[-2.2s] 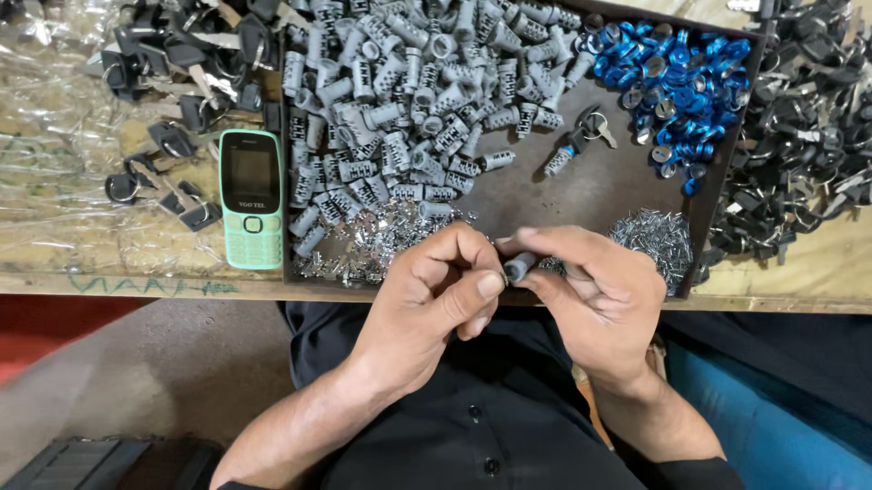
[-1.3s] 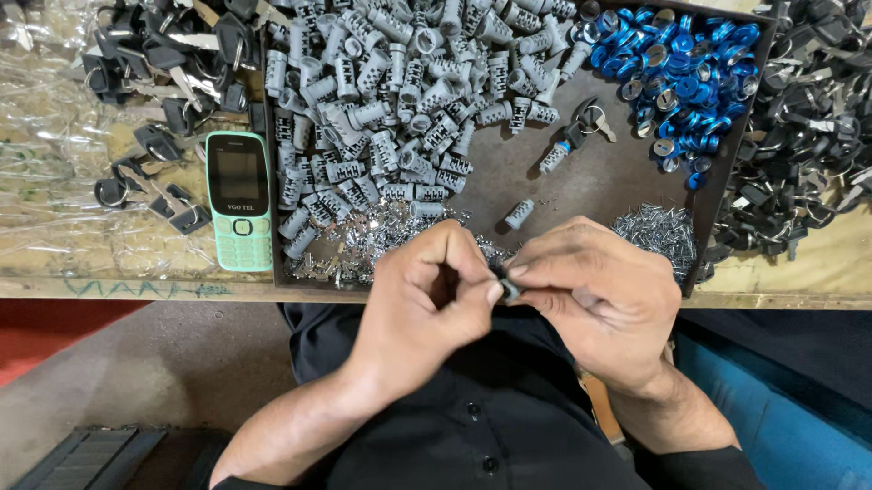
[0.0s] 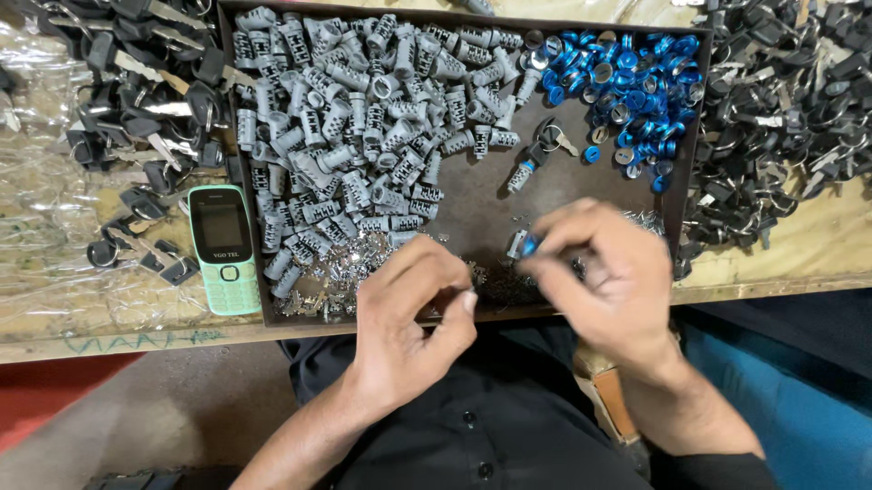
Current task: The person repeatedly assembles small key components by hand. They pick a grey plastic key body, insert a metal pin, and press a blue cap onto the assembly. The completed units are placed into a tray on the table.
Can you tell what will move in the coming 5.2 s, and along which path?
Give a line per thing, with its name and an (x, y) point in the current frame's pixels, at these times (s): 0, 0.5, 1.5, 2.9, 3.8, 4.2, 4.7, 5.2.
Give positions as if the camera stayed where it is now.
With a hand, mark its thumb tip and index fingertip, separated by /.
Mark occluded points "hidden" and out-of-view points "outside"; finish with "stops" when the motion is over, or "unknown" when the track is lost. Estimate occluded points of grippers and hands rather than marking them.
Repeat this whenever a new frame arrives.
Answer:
grey slotted lock cylinder: (478, 308) (490, 300) (460, 288) (463, 322) (460, 308) (459, 302) (459, 330) (482, 339)
round blue cap: (529, 246) (509, 290) (466, 284) (474, 324) (468, 296) (474, 299) (468, 330) (493, 340)
black keys on a ring with a lock cylinder attached: (544, 144) (544, 144) (544, 144) (504, 326) (513, 314) (504, 299) (511, 300) (530, 311)
left hand: (462, 296)/(462, 286) (496, 310)/(485, 302) (459, 287)/(469, 279) (461, 327)/(473, 297) (459, 290)/(465, 275) (472, 307)/(465, 274) (463, 319)/(470, 311) (477, 335)/(496, 328)
right hand: (537, 256)/(546, 249) (517, 305)/(514, 275) (574, 174)/(590, 117) (511, 327)/(505, 311) (482, 281)/(484, 279) (497, 283)/(472, 234) (482, 348)/(466, 312) (470, 379)/(499, 315)

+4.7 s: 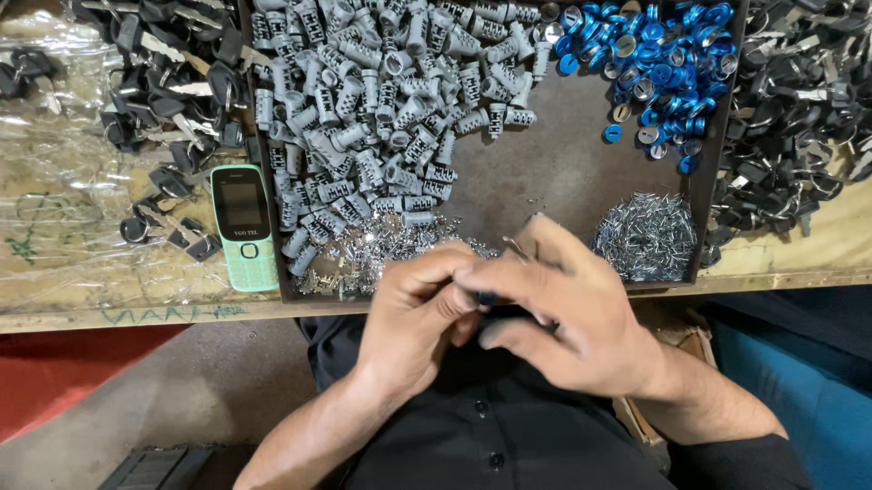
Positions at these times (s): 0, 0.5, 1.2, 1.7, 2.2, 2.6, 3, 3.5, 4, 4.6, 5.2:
grey slotted lock cylinder: (476, 298) (499, 308) (489, 296) (471, 299) (487, 278) hidden hidden hidden hidden hidden hidden
round blue cap: (485, 298) (511, 310) (497, 299) (490, 300) (506, 277) hidden hidden hidden hidden hidden hidden
black keys on a ring with a lock cylinder attached: (529, 272) (550, 283) (541, 287) (520, 296) (546, 280) hidden hidden hidden hidden hidden hidden
tiny metal shutter plate: hidden hidden hidden hidden hidden hidden hidden (428, 255) (446, 300) (443, 302) (459, 326)
left hand: (479, 287)/(487, 281) (494, 303)/(513, 300) (480, 292)/(496, 288) (488, 300)/(486, 280) (475, 307)/(455, 245) (430, 278)/(429, 262) (388, 272)/(390, 263) (407, 279)/(395, 267) (441, 308)/(435, 300) (443, 309)/(431, 309) (436, 329)/(424, 316)
right hand: (499, 315)/(483, 277) (487, 349)/(516, 284) (479, 319)/(505, 277) (520, 301)/(501, 257) (500, 315)/(485, 279) (647, 150)/(677, 101) (444, 260)/(432, 244) (443, 262)/(436, 247) (465, 299)/(458, 290) (462, 306)/(453, 297) (478, 337)/(472, 323)

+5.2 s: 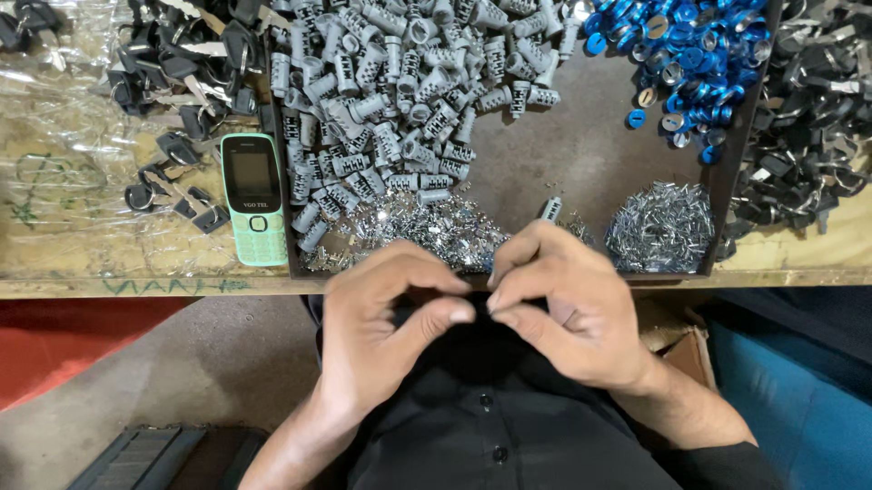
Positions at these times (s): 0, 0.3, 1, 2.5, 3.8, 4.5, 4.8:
tiny metal shutter plate: (488, 305) (499, 355) (492, 266) (554, 242) (547, 253) (526, 241) (536, 253)
left hand: (463, 307)/(452, 293) (488, 351)/(480, 343) (486, 269)/(475, 269) (547, 242)/(533, 244) (537, 258)/(523, 257) (519, 239)/(519, 243) (531, 251)/(524, 253)
right hand: (507, 317)/(502, 302) (500, 354)/(514, 338) (584, 207)/(587, 173) (566, 249)/(566, 240) (558, 256)/(556, 250) (710, 222)/(718, 209) (738, 191)/(742, 211)

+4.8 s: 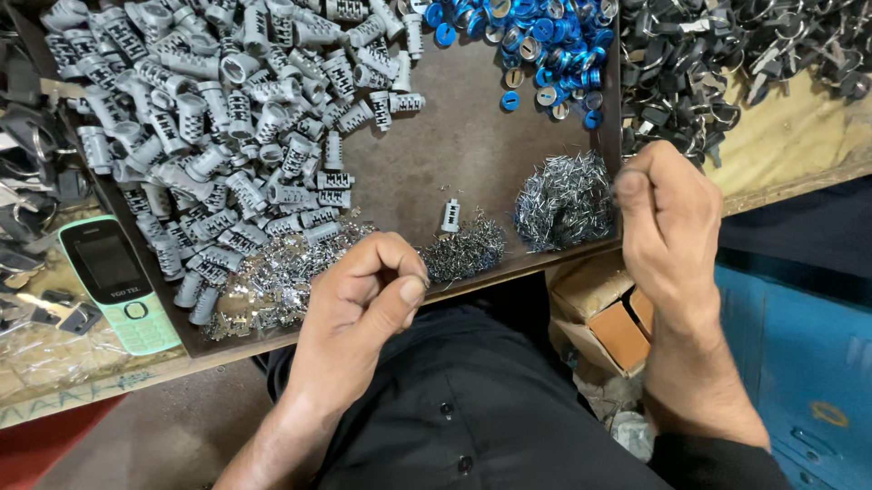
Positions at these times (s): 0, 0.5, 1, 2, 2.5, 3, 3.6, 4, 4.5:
grey slotted lock cylinder: (451, 215) (451, 215) (451, 215) (451, 215) (451, 215) (448, 201) (447, 275) (440, 293) (432, 302)
tiny metal shutter plate: (426, 283) (431, 276) (424, 273) (432, 272) (419, 276) (381, 265) (418, 287) (414, 300) hidden
left hand: (420, 283)/(416, 285) (415, 275)/(424, 279) (405, 276)/(416, 277) (418, 277)/(412, 285) (412, 277)/(405, 287) (370, 269)/(375, 274) (403, 291)/(406, 295) (404, 305)/(397, 307) (415, 312)/(389, 318)
right hand: (616, 166)/(626, 184) (444, 278)/(454, 267) (432, 275)/(446, 262) (428, 276)/(449, 260) (427, 279)/(437, 256) (463, 217)/(429, 212) (440, 276)/(427, 253) (433, 280)/(410, 269) (433, 298)/(409, 284)

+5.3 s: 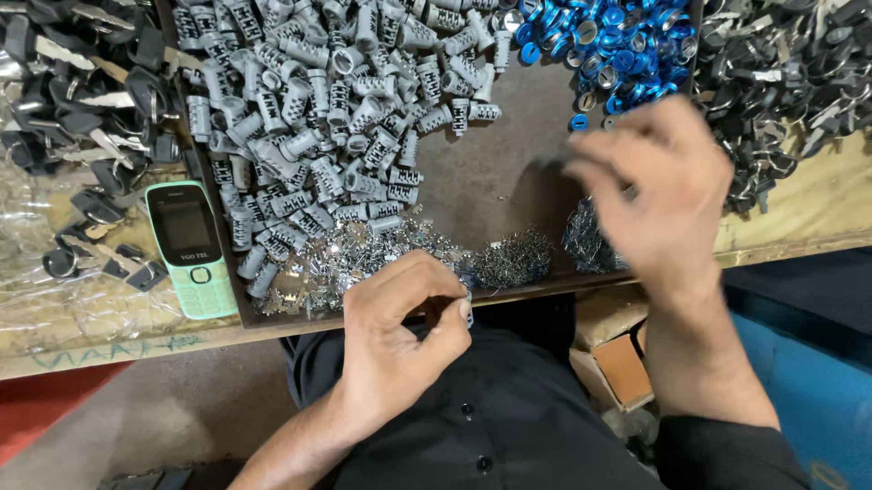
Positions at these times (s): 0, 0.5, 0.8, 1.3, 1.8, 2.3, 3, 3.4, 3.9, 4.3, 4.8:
grey slotted lock cylinder: (463, 310) (479, 302) (489, 298) (465, 302) (464, 292) (463, 284) (474, 285) (460, 290) (466, 241) (492, 135) (492, 135)
round blue cap: (579, 122) (562, 165) (508, 276) (475, 304) (472, 294) (470, 285) (481, 284) (473, 290) (484, 241) (511, 129) (511, 129)
pair of black keys on a ring: hidden hidden hidden hidden hidden hidden (648, 241) (538, 297) (528, 238) (540, 105) (540, 105)
left hand: (461, 305)/(459, 295) (464, 298)/(456, 293) (498, 313)/(488, 303) (483, 329)/(448, 259) (508, 308)/(511, 289) (485, 298)/(490, 275) (495, 293)/(507, 276) (489, 300)/(486, 274) (470, 300)/(448, 256) (362, 269)/(351, 263) (398, 304)/(378, 289)
right hand: (561, 165)/(566, 143) (570, 169)/(569, 162) (525, 292)/(520, 262) (500, 382)/(489, 302) (486, 327)/(515, 284) (729, 134)/(708, 111) (691, 262)/(681, 234) (551, 312)/(550, 292) (508, 244)/(506, 224) (447, 214)/(429, 209) (436, 243)/(431, 230)

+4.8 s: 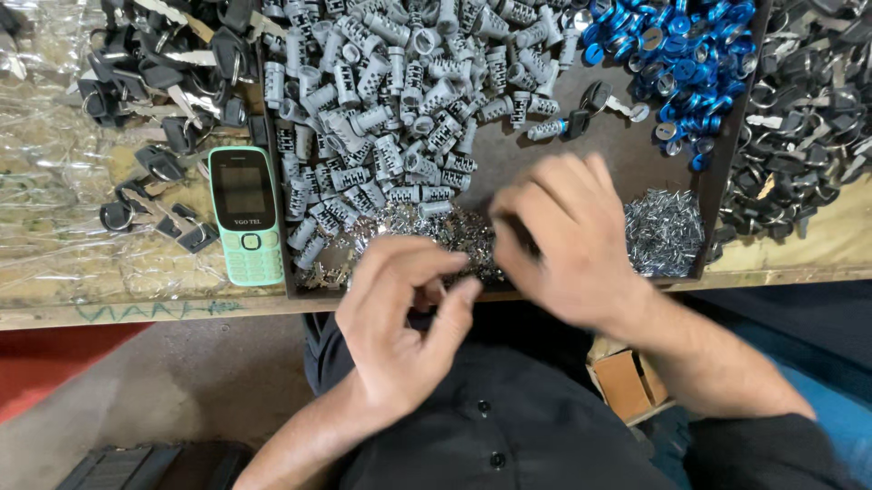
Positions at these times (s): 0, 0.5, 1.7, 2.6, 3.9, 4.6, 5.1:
tiny metal shutter plate: hidden (551, 321) (547, 283) (572, 282) (568, 291) stops
left hand: (466, 282)/(450, 264) (541, 317)/(538, 317) (541, 283)/(534, 285) (563, 277)/(554, 284) (562, 292)/(556, 295) (562, 292)/(555, 294) (563, 285)/(559, 294)
right hand: (502, 227)/(503, 212) (545, 313)/(570, 309) (616, 198)/(626, 187) (582, 281)/(597, 273) (620, 240)/(634, 217) (720, 234)/(732, 229) (574, 297)/(600, 288)

